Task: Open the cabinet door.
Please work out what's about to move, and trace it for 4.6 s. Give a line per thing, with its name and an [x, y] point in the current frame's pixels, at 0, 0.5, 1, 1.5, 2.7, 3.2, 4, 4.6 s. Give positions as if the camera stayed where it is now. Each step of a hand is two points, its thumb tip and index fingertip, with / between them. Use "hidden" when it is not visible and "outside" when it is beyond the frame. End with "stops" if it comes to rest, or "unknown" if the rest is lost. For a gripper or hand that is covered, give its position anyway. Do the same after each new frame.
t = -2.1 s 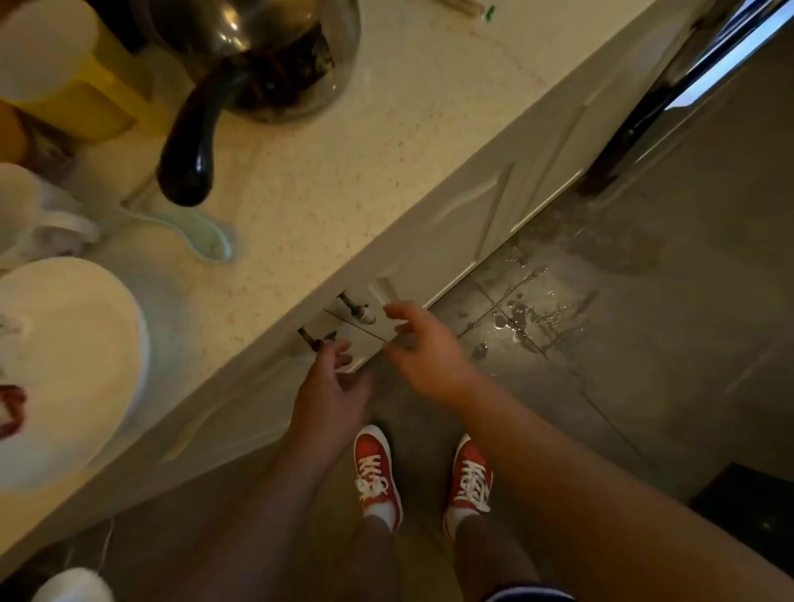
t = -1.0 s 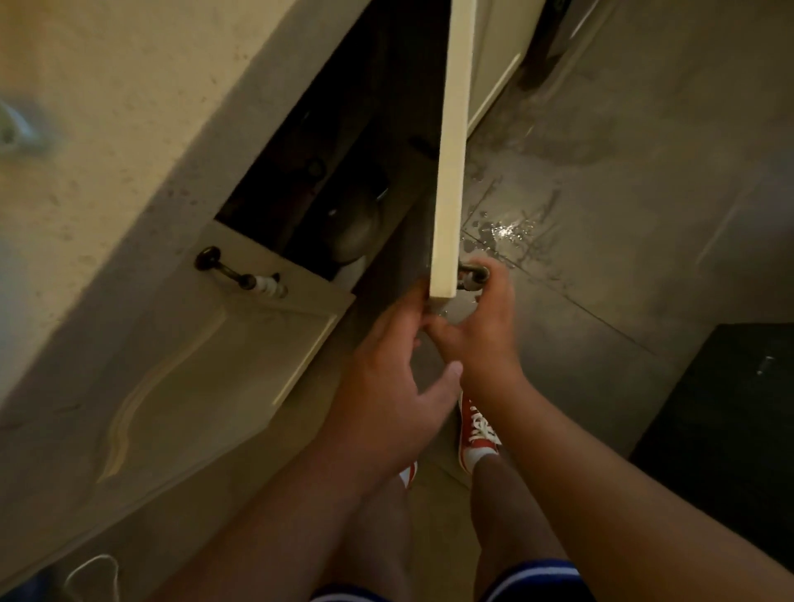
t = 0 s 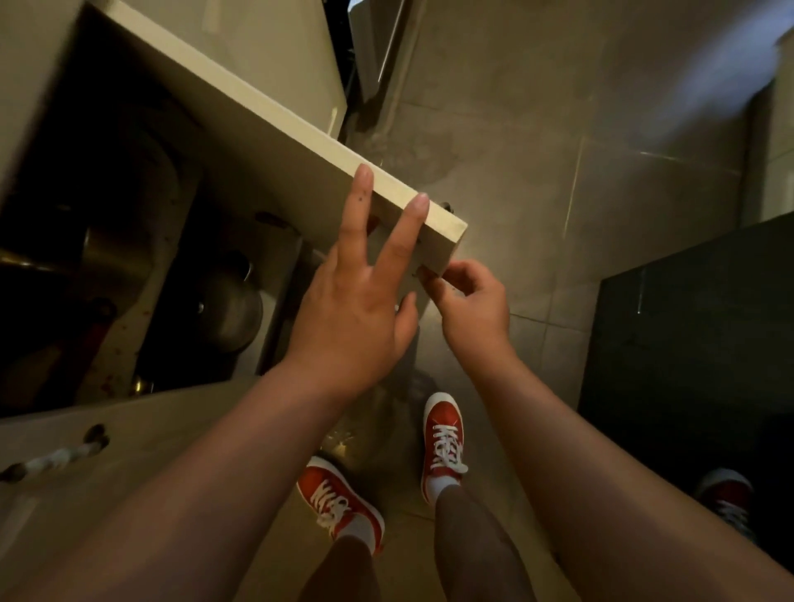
white cabinet door: [273, 161] [292, 122] [311, 122] [293, 188] stops
white cabinet door: [99, 459] [99, 459] [99, 459] [99, 459] [89, 601] outside outside outside
left hand: [412, 300]/[414, 196] [464, 206]/[472, 71] [456, 168]/[437, 72] [179, 419]/[171, 411] [124, 459]/[74, 486] outside outside outside
right hand: [424, 273]/[428, 267] [460, 179]/[468, 173] [470, 147]/[475, 136] [286, 336]/[287, 329] [124, 434]/[111, 461] [214, 561]/[210, 569] outside outside

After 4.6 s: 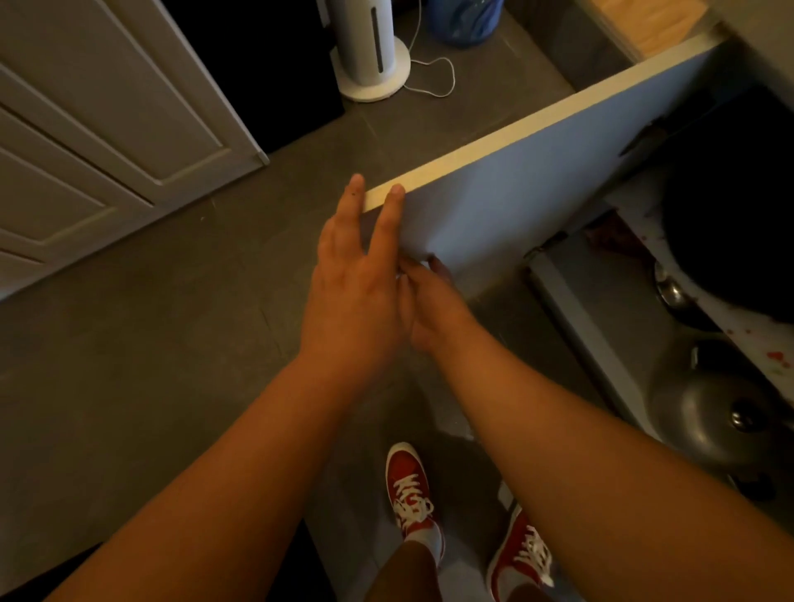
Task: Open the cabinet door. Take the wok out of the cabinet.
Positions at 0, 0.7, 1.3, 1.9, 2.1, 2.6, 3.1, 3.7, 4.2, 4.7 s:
white cabinet door: [533, 186] [490, 208] stops
black wok with wooden handle: [732, 211] [732, 211] [732, 211] [723, 246] [708, 239] [711, 250] [716, 330] outside outside hidden
left hand: [408, 270]/[388, 185] [430, 321]/[412, 278] [696, 432]/[691, 432] outside/[789, 391] outside/[785, 368] [770, 360]/[782, 372] [754, 506]/[771, 533] outside unknown
right hand: [396, 258]/[412, 250] [441, 291]/[450, 279] [787, 398]/outside outside [778, 419]/[776, 408] [723, 407]/[747, 414] [693, 575]/[715, 589] unknown

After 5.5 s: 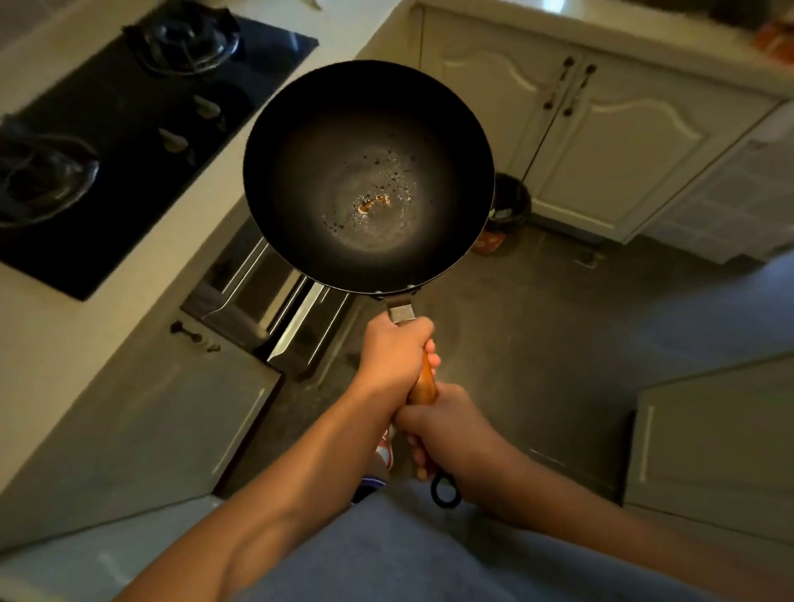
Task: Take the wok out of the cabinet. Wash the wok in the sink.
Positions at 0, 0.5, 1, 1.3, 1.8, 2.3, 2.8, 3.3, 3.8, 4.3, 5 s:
black wok with wooden handle: [368, 179] [441, 35] outside outside outside outside outside outside outside outside outside
left hand: [427, 332]/[429, 336] [455, 179]/[456, 176] [507, 82]/[509, 80] [531, 38]/[531, 41] outside outside outside outside outside outside outside
right hand: [400, 427]/[400, 424] [410, 237]/[414, 230] [479, 120]/[481, 114] [510, 70]/[510, 65] outside outside outside outside outside outside outside

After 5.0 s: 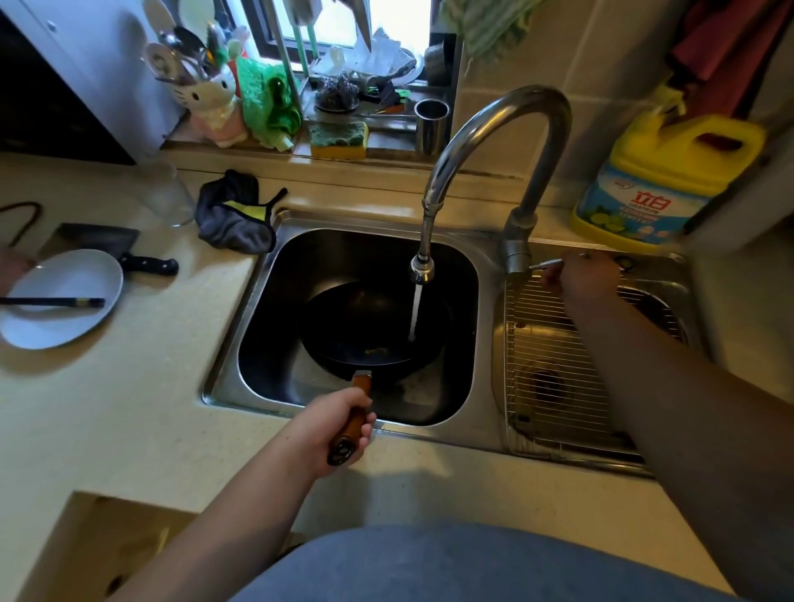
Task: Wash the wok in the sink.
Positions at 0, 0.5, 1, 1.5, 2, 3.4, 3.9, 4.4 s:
black wok with wooden handle: [375, 329] [369, 336] [364, 354] [360, 324] [364, 296] [381, 303] [359, 314] [339, 356]
left hand: [374, 404]/[375, 417] [366, 419]/[366, 433] [359, 453]/[355, 453] [348, 505]/[347, 487] [354, 509]/[351, 493] [369, 518]/[361, 503] [355, 525]/[351, 516] [294, 535]/[280, 544]
right hand: [566, 259]/[555, 261] [444, 354]/[437, 370] [334, 401]/[330, 417] [329, 417]/[326, 427] [328, 432]/[327, 432] [342, 419]/[345, 419] [327, 429]/[328, 433] [287, 434]/[284, 443]

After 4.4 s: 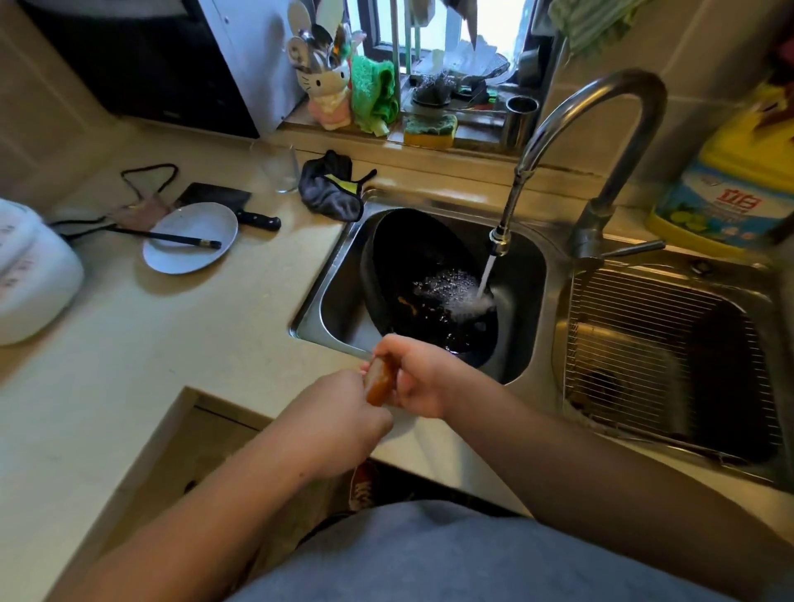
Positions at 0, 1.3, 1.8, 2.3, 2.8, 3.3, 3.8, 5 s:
black wok with wooden handle: [429, 288] [452, 279] [464, 262] [483, 250] [493, 259] [486, 232] [438, 251] [436, 273]
left hand: [380, 421]/[371, 422] [462, 328]/[459, 327] [476, 316]/[471, 322] [471, 304]/[455, 310] [464, 285]/[445, 287] [477, 240]/[456, 249] [405, 281]/[404, 291] [390, 338]/[387, 331]
right hand: [372, 355]/[369, 360] [427, 300]/[432, 306] [441, 281]/[437, 302] [452, 277]/[459, 293] [456, 275]/[442, 279] [462, 241]/[457, 250] [401, 263]/[403, 277] [641, 231]/[635, 237]

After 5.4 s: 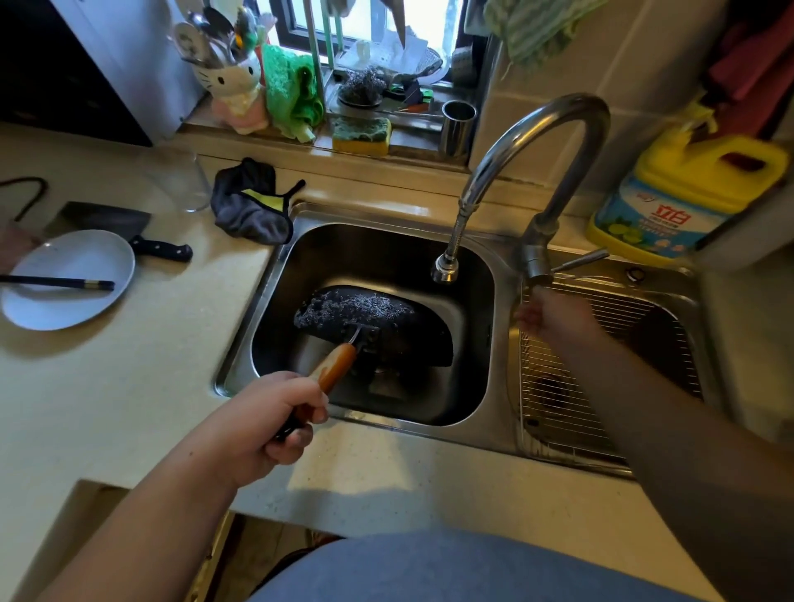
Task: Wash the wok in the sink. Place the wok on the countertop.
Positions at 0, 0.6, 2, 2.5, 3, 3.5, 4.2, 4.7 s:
black wok with wooden handle: [372, 323] [345, 313] [276, 268] [241, 425] outside hidden hidden hidden
left hand: [328, 405]/[326, 399] [321, 381]/[326, 384] [353, 492]/[343, 501] outside outside unknown
right hand: [531, 292]/[523, 299] [315, 329]/[319, 363] [279, 397]/[299, 395] [276, 570]/outside outside unknown

